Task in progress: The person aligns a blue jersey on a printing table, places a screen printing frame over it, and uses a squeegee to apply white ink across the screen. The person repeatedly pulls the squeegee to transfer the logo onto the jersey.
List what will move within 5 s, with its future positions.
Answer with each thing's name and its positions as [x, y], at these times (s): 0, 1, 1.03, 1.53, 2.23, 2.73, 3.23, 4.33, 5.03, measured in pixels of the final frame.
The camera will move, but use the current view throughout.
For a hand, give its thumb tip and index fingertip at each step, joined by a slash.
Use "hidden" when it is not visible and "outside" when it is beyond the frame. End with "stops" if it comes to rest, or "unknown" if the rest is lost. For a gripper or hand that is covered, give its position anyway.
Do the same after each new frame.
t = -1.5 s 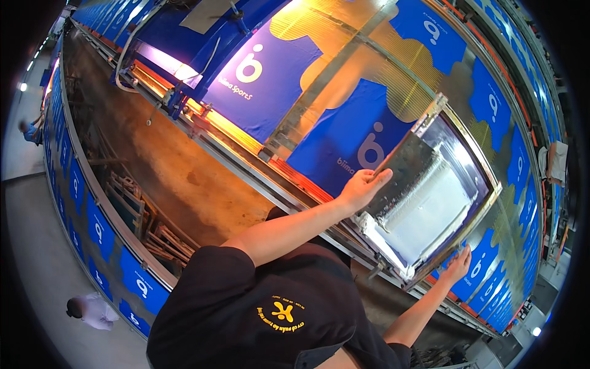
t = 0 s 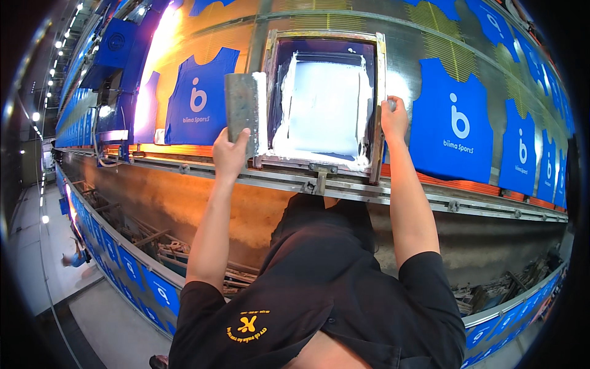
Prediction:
squeegee: [245, 113] [327, 80] [328, 75] [332, 58] [321, 147] [324, 133] [331, 57] [324, 141] [329, 100]
left hand: [245, 129]/[241, 127] [315, 88]/[315, 79] [315, 81]/[315, 72] [317, 63]/[308, 57] [298, 155]/[304, 141] [301, 134]/[301, 123] [319, 67]/[312, 59] [309, 140]/[305, 132] [321, 102]/[315, 95]
right hand: [383, 101]/[388, 99] [383, 110]/[389, 108] [384, 111]/[389, 109] [358, 68]/[373, 57] [345, 156]/[345, 144] [347, 140]/[350, 125] [346, 65]/[358, 61] [342, 143]/[349, 132] [398, 95]/[403, 100]

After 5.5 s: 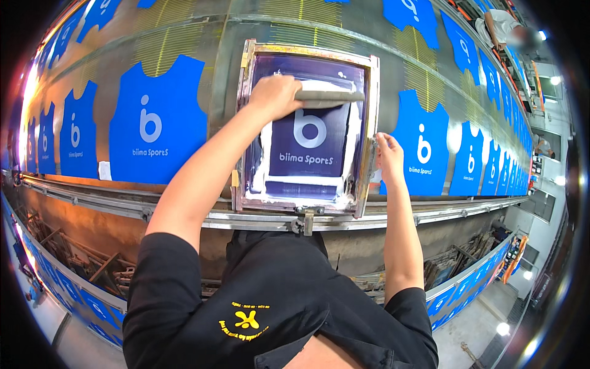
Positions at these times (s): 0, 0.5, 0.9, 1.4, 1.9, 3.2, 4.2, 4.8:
screen printing frame: [307, 129] [294, 135] [180, 123] [165, 124] stops
squeegee: [315, 96] [294, 196] [181, 187] [154, 143] [173, 70] [156, 179] [158, 146] [160, 165]
left hand: [299, 107]/[294, 96] [261, 205]/[272, 190] [160, 198]/[166, 178] [137, 152]/[143, 140] [158, 81]/[158, 72] [144, 184]/[140, 173] [148, 154]/[144, 145] [150, 166]/[145, 156]
right hand: [378, 134]/[376, 136] [380, 126]/[377, 125] [253, 120]/[256, 120] [226, 122]/[233, 123] [217, 109]/[234, 106] [174, 183]/[173, 175] [174, 149]/[180, 141] [177, 166]/[178, 155]

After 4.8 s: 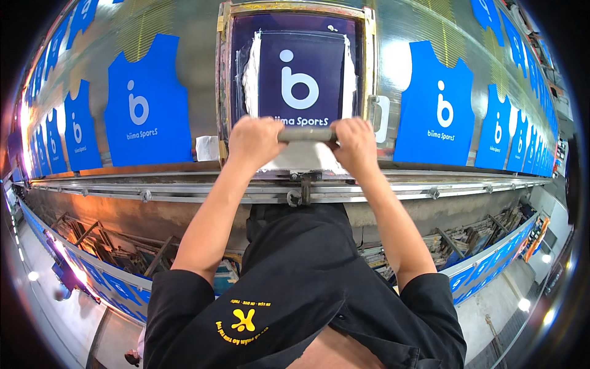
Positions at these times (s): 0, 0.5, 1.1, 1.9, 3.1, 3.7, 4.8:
screen printing frame: [298, 88] [298, 88] [303, 89] [242, 89] [144, 106] stops
squeegee: [304, 137] [306, 144] [304, 34] [246, 158] [147, 60] [145, 144] [143, 58]
left hand: [287, 139]/[279, 127] [297, 150]/[278, 135] [290, 47]/[289, 32] [223, 173]/[232, 152] [135, 70]/[132, 64] [137, 148]/[136, 141] [134, 71]/[132, 63]
right hand: [325, 139]/[333, 127] [319, 130]/[338, 128] [380, 91]/[379, 94] [348, 74]/[346, 73] [170, 71]/[187, 58] [155, 145]/[153, 137] [153, 61]/[163, 48]

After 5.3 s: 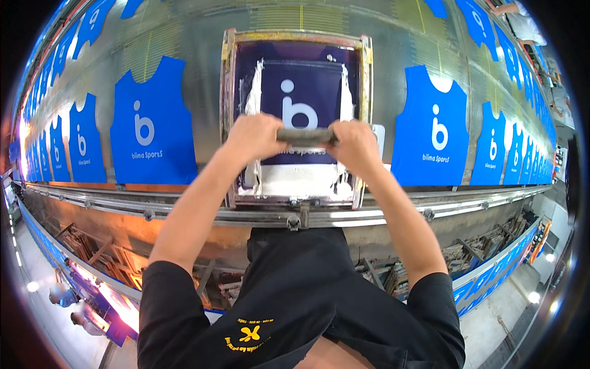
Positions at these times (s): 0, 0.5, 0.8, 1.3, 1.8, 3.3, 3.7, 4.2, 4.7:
screen printing frame: [297, 117] [297, 117] [297, 117] [297, 117] [302, 118] [155, 126] [170, 123] [153, 128] [153, 128]
squeegee: [303, 137] [305, 113] [304, 170] [307, 131] [302, 77] [146, 181] [146, 84] [149, 79] [152, 176]
left hand: [286, 146]/[275, 134] [288, 125]/[279, 115] [293, 181]/[280, 170] [291, 145]/[285, 125] [287, 90]/[287, 76] [137, 186]/[135, 175] [138, 94]/[136, 87] [141, 90]/[137, 86] [141, 187]/[141, 176]
right hand: [323, 142]/[335, 134] [323, 122]/[333, 114] [316, 177]/[332, 167] [377, 117]/[381, 120] [379, 118]/[378, 120] [204, 118]/[215, 114] [208, 124]/[219, 124] [156, 86]/[165, 74] [169, 189]/[162, 180]

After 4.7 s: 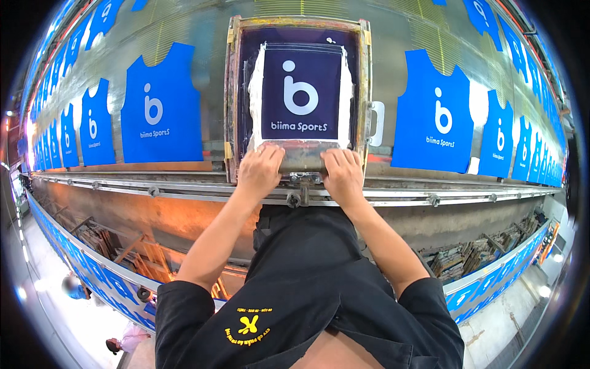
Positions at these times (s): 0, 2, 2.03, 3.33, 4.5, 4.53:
screen printing frame: [299, 97] [299, 97] [299, 97] [308, 100] [170, 106] [168, 105]
squeegee: [301, 155] [307, 162] [308, 161] [312, 50] [172, 165] [170, 164]
left hand: [274, 168]/[281, 155] [290, 161]/[282, 150] [290, 167]/[282, 157] [298, 59]/[291, 49] [157, 174]/[160, 160] [154, 173]/[156, 160]
right hand: [325, 171]/[325, 159] [322, 157]/[332, 146] [322, 164]/[332, 153] [386, 100]/[386, 103] [230, 97]/[236, 98] [226, 98]/[231, 99]

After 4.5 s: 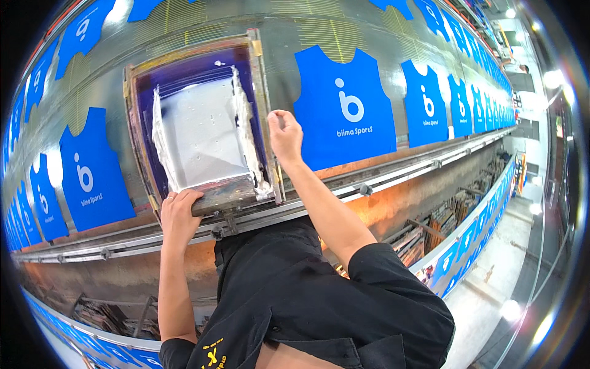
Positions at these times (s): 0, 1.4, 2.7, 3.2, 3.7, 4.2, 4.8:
screen printing frame: [203, 129] [188, 134] stops
squeegee: [217, 196] [180, 78] [181, 77] [197, 176] [184, 78] [207, 178] [188, 103]
left hand: [196, 213]/[198, 196] [171, 92]/[160, 89] [172, 89]/[162, 83] [184, 186]/[177, 178] [175, 93]/[165, 88] [200, 190]/[188, 182] [178, 118]/[173, 103]
right hand: [271, 114]/[272, 116] [193, 81]/[204, 71] [194, 77]/[206, 66] [217, 173]/[214, 163] [196, 82]/[208, 72] [220, 182]/[232, 169] [271, 112]/[286, 107]

